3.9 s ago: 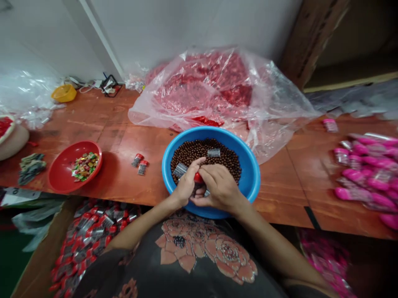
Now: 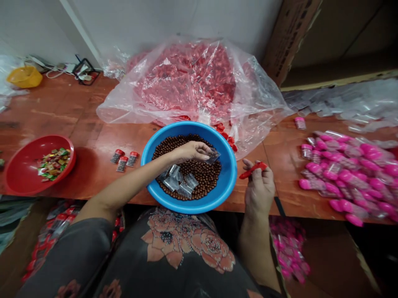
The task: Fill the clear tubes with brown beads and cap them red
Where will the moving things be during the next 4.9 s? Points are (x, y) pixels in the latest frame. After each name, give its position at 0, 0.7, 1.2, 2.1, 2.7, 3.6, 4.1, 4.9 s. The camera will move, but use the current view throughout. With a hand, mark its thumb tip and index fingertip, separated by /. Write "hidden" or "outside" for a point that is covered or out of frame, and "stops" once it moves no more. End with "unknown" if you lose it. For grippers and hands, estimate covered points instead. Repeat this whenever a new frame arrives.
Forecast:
clear plastic tube: (212, 156) (190, 160) (192, 167) (192, 171) (187, 177) (182, 174) (182, 173) (182, 182)
red plastic cap: (254, 170) (199, 156) (188, 159) (181, 160) (179, 169) (174, 170) (172, 168) (175, 174)
left hand: (208, 160)/(210, 154) (185, 168)/(191, 158) (189, 174)/(194, 167) (183, 161)/(191, 164) (170, 145)/(199, 159) (163, 148)/(190, 153) (179, 154)/(191, 153) (181, 162)/(186, 160)
right hand: (258, 168)/(257, 164) (213, 157)/(214, 152) (202, 163)/(199, 152) (179, 181)/(187, 154) (177, 188)/(181, 160) (195, 166)/(197, 157) (177, 187)/(201, 153) (169, 194)/(177, 169)

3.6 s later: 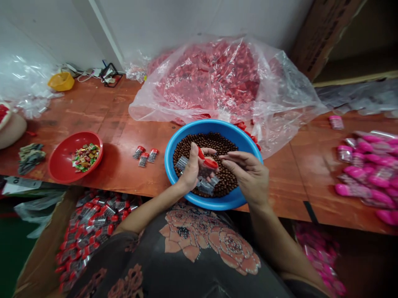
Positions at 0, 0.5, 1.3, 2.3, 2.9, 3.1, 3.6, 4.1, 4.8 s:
clear plastic tube: (206, 171) (206, 169) (204, 178) (158, 159) stops
red plastic cap: (209, 162) (208, 160) (208, 167) hidden hidden hidden hidden hidden (163, 155)
clear plastic tube: hidden hidden hidden (215, 178) (212, 159) (218, 163) (231, 173) (233, 167) (214, 165)
red plastic cap: hidden hidden hidden (267, 144) (278, 164) (278, 167) (281, 176) (287, 175) (222, 159)
left hand: (193, 142)/(217, 149) (209, 149)/(219, 148) (209, 157)/(212, 156) (214, 181)/(216, 177) (219, 157)/(215, 152) (224, 164)/(221, 157) (231, 175)/(229, 170) (227, 172)/(231, 166) (219, 171)/(221, 161)
right hand: (224, 161)/(226, 152) (206, 181)/(234, 147) (196, 187)/(204, 163) (260, 151)/(267, 140) (278, 166)/(286, 158) (283, 170)/(282, 171) (282, 177)/(279, 172) (286, 171)/(286, 166) (229, 163)/(224, 156)

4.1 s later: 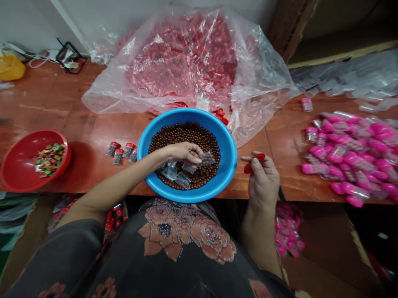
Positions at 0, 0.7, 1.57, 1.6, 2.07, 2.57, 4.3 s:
clear plastic tube: (207, 158) (190, 157) (182, 165) (181, 165) (187, 166) (183, 174) (119, 159)
red plastic cap: (255, 162) (196, 152) (189, 156) (189, 156) (189, 158) (185, 164) (118, 152)
left hand: (200, 164)/(204, 157) (188, 165)/(192, 154) (172, 147)/(185, 144) (171, 147)/(184, 143) (176, 148)/(190, 146) (179, 152)/(192, 149) (188, 165)/(196, 168)
right hand: (253, 159)/(254, 153) (197, 156)/(192, 149) (180, 174)/(185, 153) (181, 173)/(187, 155) (180, 171)/(186, 146) (174, 181)/(174, 159) (233, 137)/(234, 136)

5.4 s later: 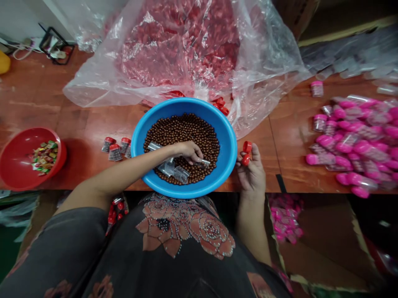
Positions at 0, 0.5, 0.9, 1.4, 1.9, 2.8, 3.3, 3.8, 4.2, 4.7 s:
clear plastic tube: (203, 162) (206, 152) (181, 154) (176, 156) (174, 156) (170, 164) (168, 166) (172, 170) (171, 170) (167, 176)
red plastic cap: (247, 153) (243, 149) (245, 141) (191, 144) (179, 146) (173, 152) (175, 156) (174, 159) (173, 159) (168, 165)
left hand: (200, 162)/(203, 160) (199, 159)/(201, 152) (180, 160)/(184, 149) (173, 161)/(180, 151) (173, 160)/(179, 149) (167, 140)/(183, 146) (158, 141)/(179, 140) unknown
right hand: (245, 158)/(252, 145) (250, 153)/(248, 153) (243, 148)/(248, 132) (192, 153)/(191, 136) (184, 153)/(176, 138) (167, 171)/(168, 146) (174, 171)/(181, 152) (165, 178)/(174, 141) (164, 178)/(168, 153) (163, 182)/(162, 161)

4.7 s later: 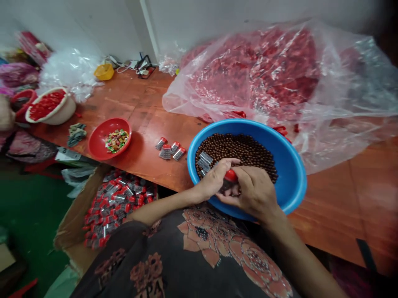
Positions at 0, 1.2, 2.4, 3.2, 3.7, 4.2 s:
clear plastic tube: hidden hidden hidden (225, 156) (246, 162) (268, 174)
red plastic cap: hidden hidden hidden hidden (341, 178) (334, 184)
left hand: (227, 161)/(240, 161) (177, 143)/(174, 142) (187, 155)/(189, 154) (226, 157)/(224, 156) (242, 166)/(248, 163) (260, 178)/(263, 172)
right hand: (220, 189)/(226, 169) (219, 177)/(229, 152) (300, 140)/(299, 135) (293, 148)/(288, 146) (345, 175)/(373, 171) (336, 187)/(342, 181)

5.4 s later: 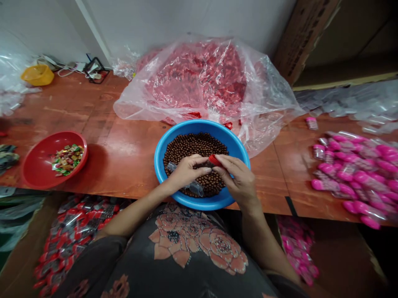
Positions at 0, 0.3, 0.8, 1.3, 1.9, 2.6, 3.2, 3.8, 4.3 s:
clear plastic tube: (207, 165) (211, 164) (209, 166) (207, 165) (195, 174) (198, 178) (129, 157) (128, 162) (128, 162)
red plastic cap: (215, 160) (228, 154) (220, 157) (209, 158) (202, 167) (199, 168) (131, 153) (132, 156) (132, 156)
clear plastic tube: hidden hidden hidden hidden hidden hidden hidden (191, 168) (208, 162)
left hand: (212, 169)/(217, 163) (210, 170)/(215, 161) (209, 175)/(213, 161) (208, 169)/(213, 162) (192, 152)/(205, 150) (198, 157)/(209, 156) (136, 150)/(136, 150) (193, 168)/(190, 166) (210, 165)/(211, 163)
right hand: (217, 168)/(214, 157) (233, 157)/(228, 149) (221, 163)/(216, 150) (202, 176)/(209, 153) (203, 176)/(208, 166) (194, 185)/(198, 160) (246, 125)/(241, 125) unknown

